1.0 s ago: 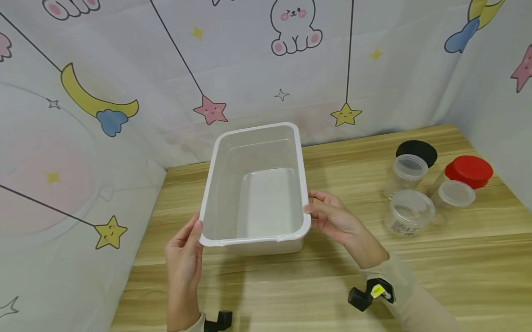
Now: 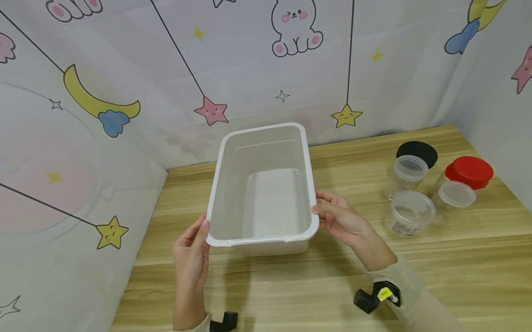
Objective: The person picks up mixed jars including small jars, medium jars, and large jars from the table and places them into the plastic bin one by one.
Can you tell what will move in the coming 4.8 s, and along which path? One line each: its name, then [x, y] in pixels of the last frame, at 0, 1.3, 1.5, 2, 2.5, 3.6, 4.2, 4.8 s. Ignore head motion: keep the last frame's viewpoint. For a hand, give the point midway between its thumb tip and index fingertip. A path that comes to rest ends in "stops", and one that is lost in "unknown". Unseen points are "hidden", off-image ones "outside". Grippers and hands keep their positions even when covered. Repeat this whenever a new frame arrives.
white plastic bin: [264, 190] [269, 189] [269, 189] [269, 189] [272, 189] [281, 189] [285, 188] [288, 189]
left hand: [205, 217] [209, 217] [209, 217] [209, 217] [213, 217] [220, 217] [224, 216] [228, 216]
right hand: [303, 202] [309, 201] [309, 201] [310, 201] [313, 200] [322, 199] [325, 199] [328, 198]

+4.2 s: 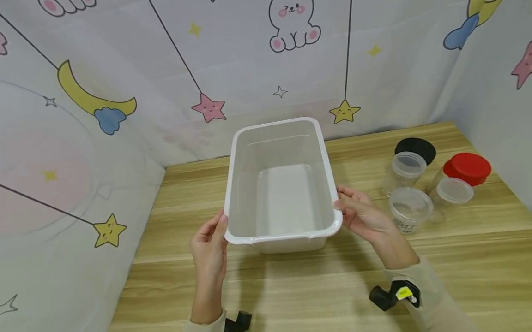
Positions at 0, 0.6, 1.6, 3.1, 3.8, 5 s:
white plastic bin: [283, 185] [286, 186] [290, 185] [299, 185] [303, 184] [309, 185]
left hand: [222, 214] [226, 213] [231, 213] [240, 213] [244, 213] [249, 214]
right hand: [323, 196] [327, 195] [331, 196] [343, 195] [348, 196] [356, 197]

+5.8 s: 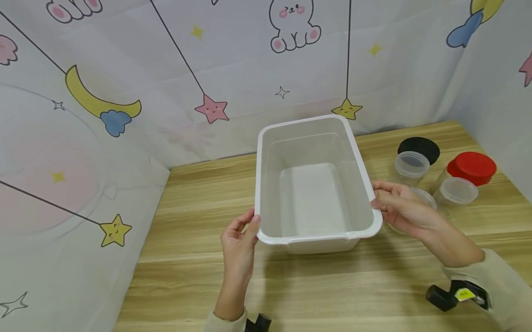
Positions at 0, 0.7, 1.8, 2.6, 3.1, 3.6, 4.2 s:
left hand: [254, 214] [256, 213] [256, 198] [257, 196] [257, 194] stops
right hand: [361, 197] [363, 197] [363, 197] [364, 197] [364, 196] [366, 195] [384, 190]

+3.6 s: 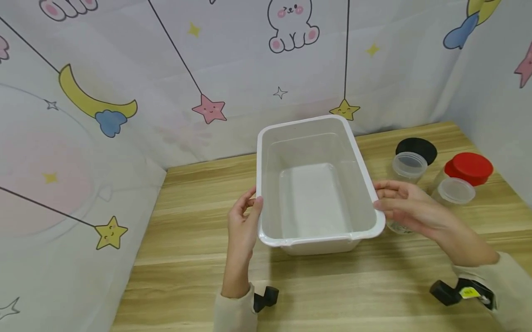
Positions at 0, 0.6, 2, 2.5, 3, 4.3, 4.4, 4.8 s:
right hand: [365, 196] [382, 190] [385, 203] [385, 205] [385, 207] [384, 212] stops

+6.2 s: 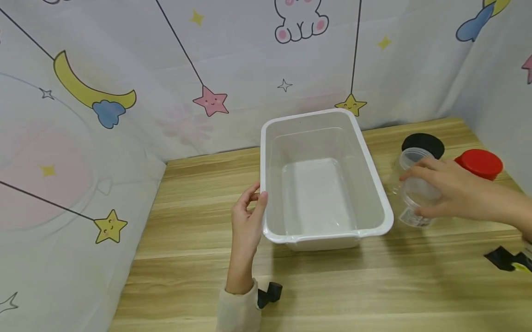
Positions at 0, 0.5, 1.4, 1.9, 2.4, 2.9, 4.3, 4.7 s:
wide clear jar with label: [421, 201] [425, 185] [417, 166] [414, 149] [411, 134] [400, 125] [348, 124] [332, 129]
right hand: [399, 197] [402, 182] [397, 162] [394, 146] [392, 129] [381, 121] [326, 122] [312, 127]

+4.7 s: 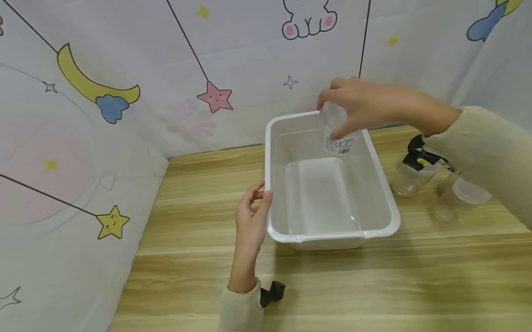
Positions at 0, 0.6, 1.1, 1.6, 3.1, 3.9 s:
wide clear jar with label: [340, 127] [330, 128] [322, 134] [314, 137] [303, 146] [297, 150]
right hand: [319, 125] [311, 127] [303, 133] [297, 135] [286, 145] [281, 150]

